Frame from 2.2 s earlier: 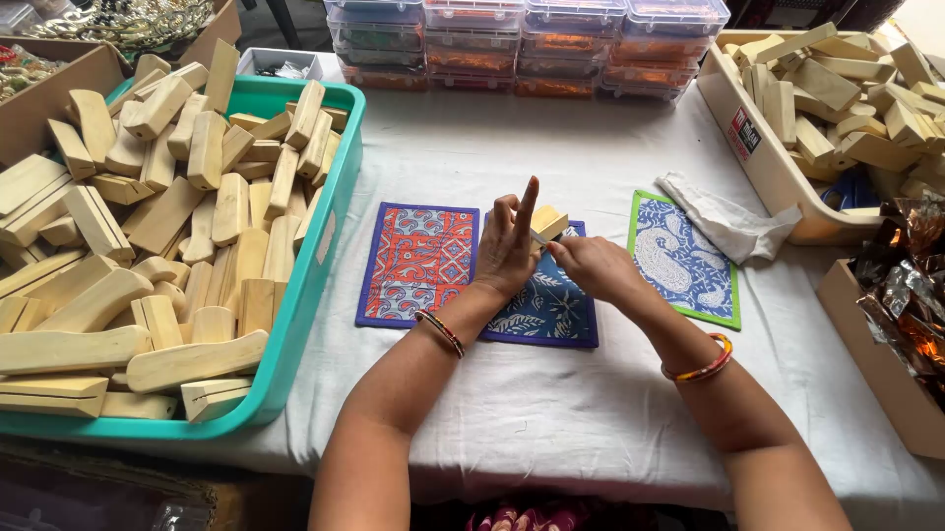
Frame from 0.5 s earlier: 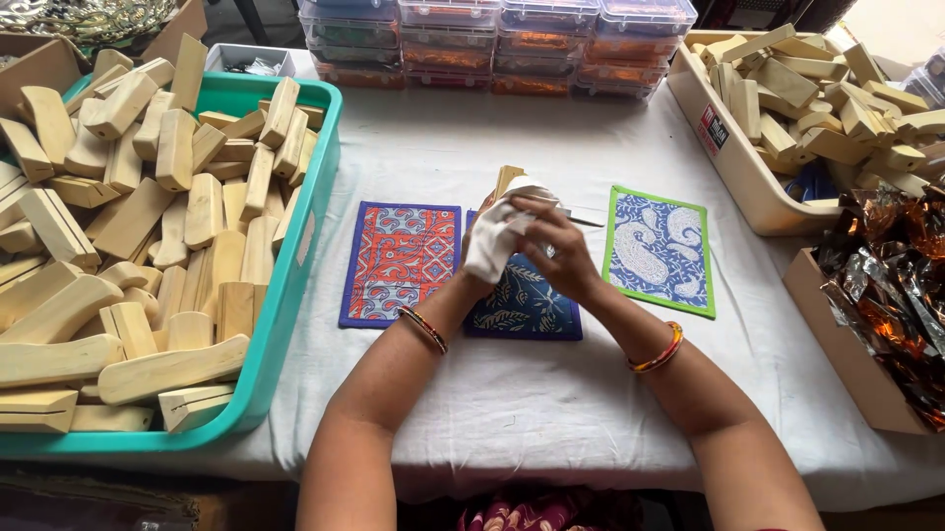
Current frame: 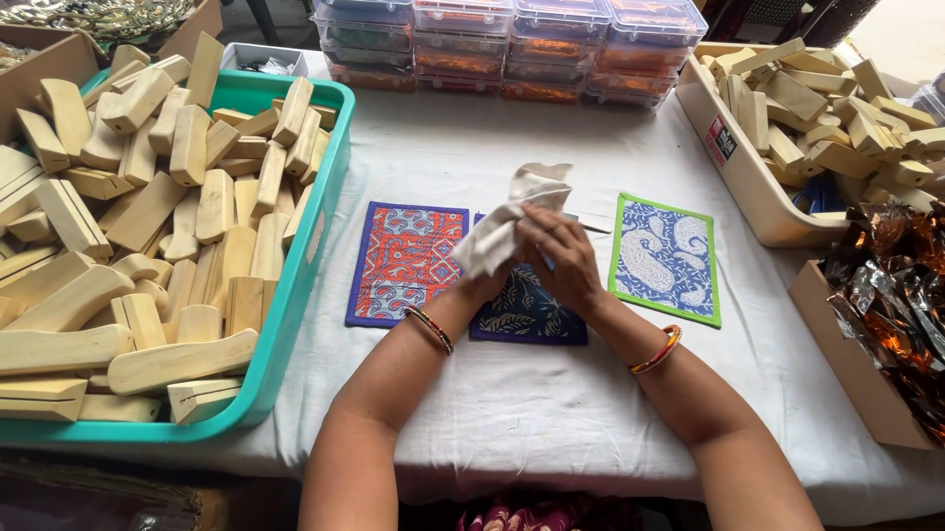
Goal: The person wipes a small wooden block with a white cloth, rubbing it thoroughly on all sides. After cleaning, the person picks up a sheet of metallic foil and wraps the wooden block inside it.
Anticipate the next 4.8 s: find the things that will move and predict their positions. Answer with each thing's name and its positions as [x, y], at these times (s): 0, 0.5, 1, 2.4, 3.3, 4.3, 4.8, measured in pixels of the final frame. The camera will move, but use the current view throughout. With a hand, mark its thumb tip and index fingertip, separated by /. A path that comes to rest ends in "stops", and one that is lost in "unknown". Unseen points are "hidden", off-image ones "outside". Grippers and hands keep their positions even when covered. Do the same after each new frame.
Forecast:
small wooden block: [525, 201] [533, 209] hidden [558, 218] [559, 213] [556, 224] [513, 214]
white cloth: [509, 221] [490, 250] [552, 226] [552, 261] [553, 248] [575, 218] [546, 240]
left hand: [506, 218]/[526, 207] [509, 213]/[533, 217] [545, 239]/[558, 229] [568, 255]/[550, 200] [546, 230]/[549, 196] [562, 248]/[545, 192] [519, 218]/[498, 187]
right hand: [522, 245]/[518, 222] [510, 270]/[504, 225] [530, 254]/[519, 226] [562, 241]/[566, 217] [557, 227]/[561, 222] [596, 212]/[585, 185] [522, 258]/[540, 212]

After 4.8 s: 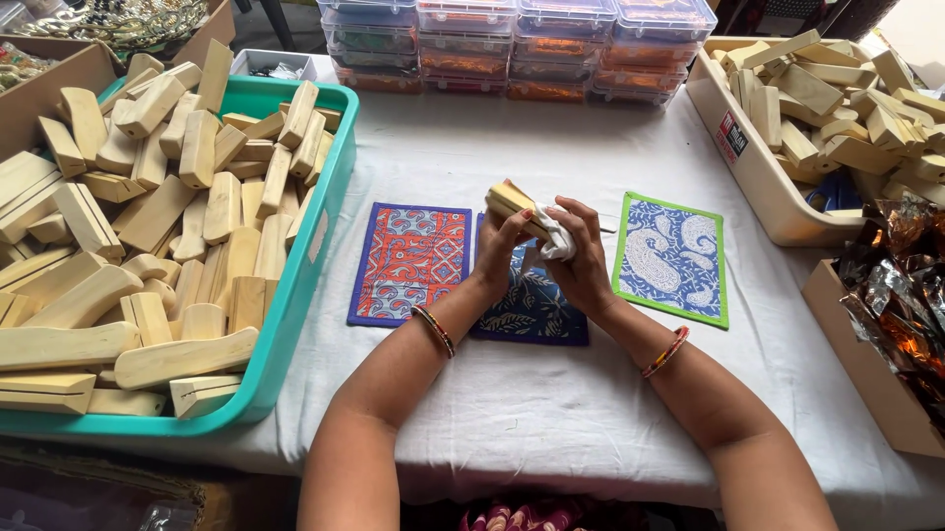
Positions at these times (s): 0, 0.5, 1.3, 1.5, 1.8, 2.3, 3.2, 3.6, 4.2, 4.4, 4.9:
small wooden block: [521, 211] [550, 225] [554, 271] [581, 254] [558, 212] [575, 278] [565, 240] [562, 224] [577, 234] [553, 241] [579, 261]
white cloth: [552, 236] [588, 227] [568, 232] [604, 229] [556, 250] [589, 240] [574, 243] [565, 275] [618, 221] [550, 211] [590, 209]
left hand: [527, 214]/[508, 184] [537, 224]/[532, 221] [561, 236]/[579, 222] [580, 257]/[593, 222] [557, 231]/[553, 189] [587, 270]/[590, 232] [572, 251]/[579, 212] [572, 249]/[556, 195] [570, 238]/[570, 205] [542, 221]/[550, 199] [586, 261]/[588, 218]
right hand: [529, 254]/[547, 208] [579, 225]/[579, 194] [570, 219]/[571, 211] [628, 190]/[603, 201] [585, 236]/[558, 234] [608, 200]/[590, 224] [586, 217]/[590, 187] [582, 232]/[559, 225] [637, 191]/[643, 179] [548, 241]/[542, 217] [596, 204]/[589, 209]

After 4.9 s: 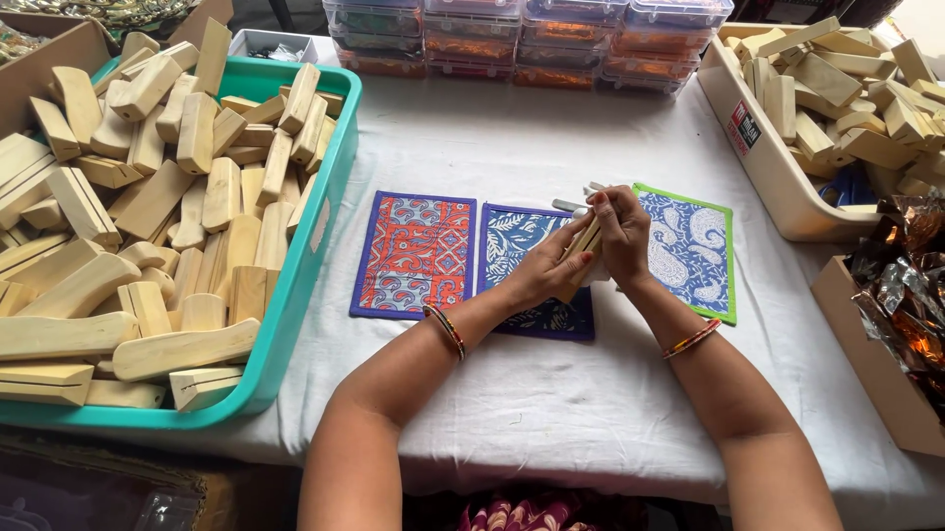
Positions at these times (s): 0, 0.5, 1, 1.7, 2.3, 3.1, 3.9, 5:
small wooden block: [582, 255] [569, 232] [544, 237] [555, 240] [547, 235] [531, 210] [560, 245] [565, 248]
white cloth: [594, 202] [580, 191] [557, 190] [576, 182] [553, 195] [552, 264] [576, 194] [647, 210]
left hand: [589, 255]/[591, 211] [571, 250]/[578, 198] [535, 205]/[554, 184] [555, 217]/[558, 188] [535, 212]/[547, 188] [546, 214]/[525, 188] [560, 221]/[574, 204] [581, 239]/[553, 185]
right hand: [599, 197]/[593, 203] [586, 212]/[589, 180] [542, 255]/[544, 197] [564, 225]/[571, 176] [535, 254]/[548, 197] [549, 237]/[551, 199] [578, 222]/[581, 177] [573, 242]/[567, 214]

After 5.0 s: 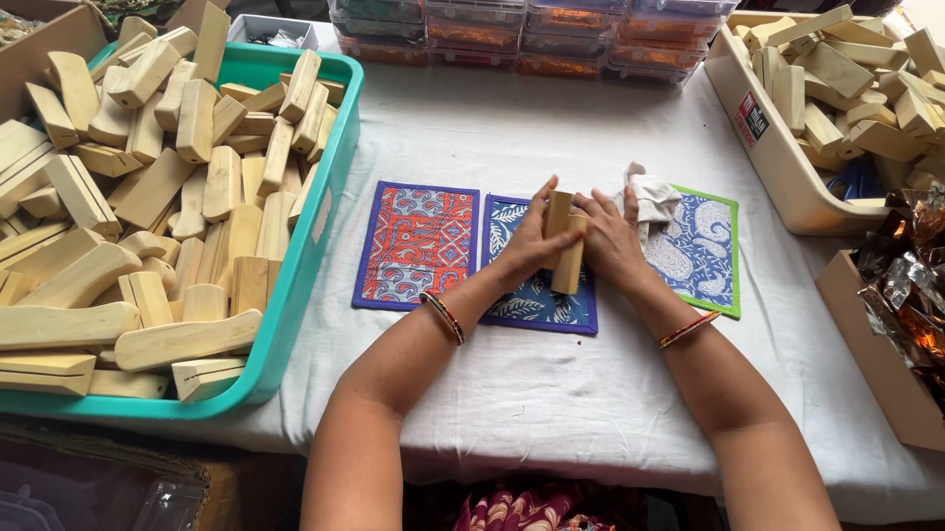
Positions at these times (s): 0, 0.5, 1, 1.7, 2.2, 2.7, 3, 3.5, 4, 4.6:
small wooden block: [564, 240] [534, 222] [523, 212] [525, 207] [528, 211] [524, 210] [528, 213] [527, 213] [534, 193] [541, 171]
white cloth: [650, 202] [641, 207] [641, 207] [641, 207] [641, 207] [641, 207] [641, 207] [634, 181] [506, 191] [550, 194]
flat metal file: hidden [577, 200] [540, 224] [544, 206] [526, 229] [537, 222] [536, 227] [595, 174] stops
left hand: [580, 231]/[552, 176] [536, 215]/[527, 186] [502, 194]/[513, 179] [520, 188]/[520, 170] [519, 199]/[526, 162] [511, 198]/[522, 161] [517, 200]/[530, 164] [516, 198]/[531, 165] [501, 187]/[531, 177] [531, 160]/[527, 138]
right hand: [572, 234]/[566, 205] [581, 216]/[582, 202] [548, 236]/[539, 218] [553, 223]/[553, 187] [536, 247]/[531, 210] [550, 237]/[557, 225] [543, 240]/[553, 231] [615, 189]/[640, 158] [507, 236]/[501, 194] [559, 163]/[551, 156]

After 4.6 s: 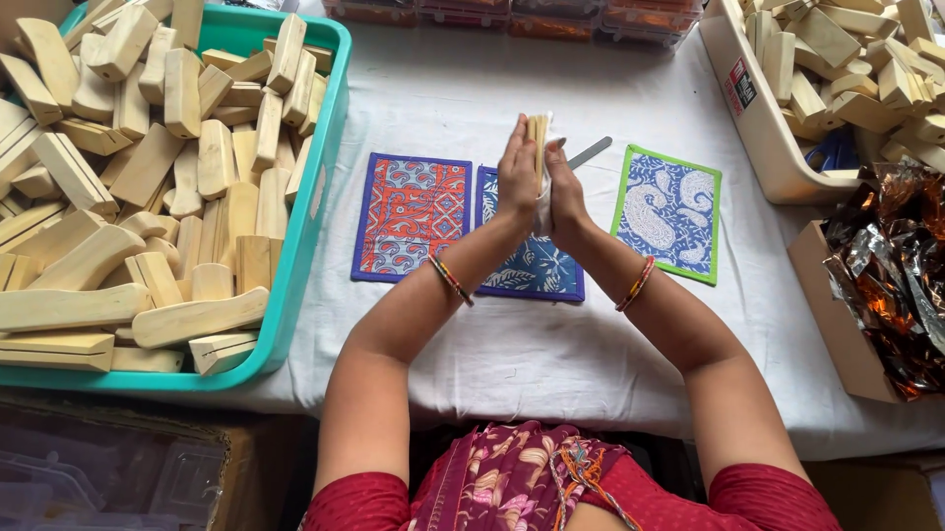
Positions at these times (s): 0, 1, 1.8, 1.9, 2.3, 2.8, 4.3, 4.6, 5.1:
small wooden block: [536, 152] [577, 178] [554, 165] [533, 145] [577, 202] hidden hidden [568, 173] [542, 219]
white cloth: [545, 189] [588, 140] [566, 171] [543, 182] [588, 157] [542, 181] [547, 199] [520, 224] [560, 196]
left hand: [526, 142]/[522, 117] [579, 179]/[578, 159] [555, 167]/[553, 151] [522, 147]/[522, 133] [579, 188]/[577, 169] [534, 165]/[542, 153] [542, 181]/[572, 185] [530, 186]/[568, 176] [547, 187]/[574, 183]
right hand: [555, 146]/[546, 135] [610, 151]/[590, 151] [579, 166]/[585, 151] [536, 194]/[550, 175] [614, 145]/[588, 142] [533, 193]/[558, 152] [554, 175]/[587, 130] [519, 210]/[513, 186] [566, 174]/[572, 167]

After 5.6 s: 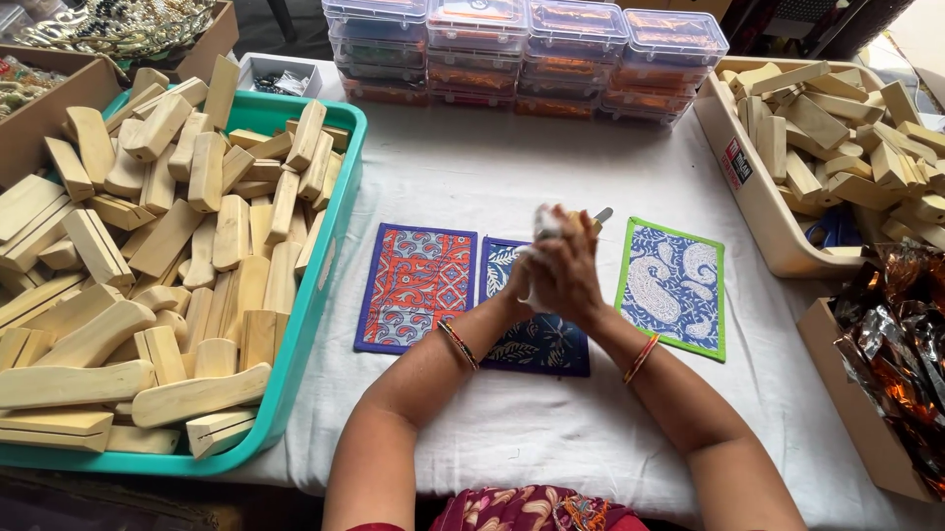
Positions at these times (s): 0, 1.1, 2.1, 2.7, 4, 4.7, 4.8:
small wooden block: hidden hidden [562, 239] [561, 234] [537, 221] stops
white cloth: [543, 233] [552, 258] [520, 281] [525, 297] [520, 257] [544, 292] [559, 275]
left hand: [550, 233]/[563, 218] [554, 244]/[578, 252] [541, 233]/[563, 226] [531, 242]/[558, 234] [512, 225]/[535, 209] [531, 232]/[513, 196] [541, 238]/[497, 194]
right hand: [527, 255]/[533, 245] [539, 257]/[551, 248] [514, 293]/[528, 278] [523, 269]/[526, 239] [506, 288]/[509, 245] [534, 256]/[550, 220] [546, 255]/[547, 220]

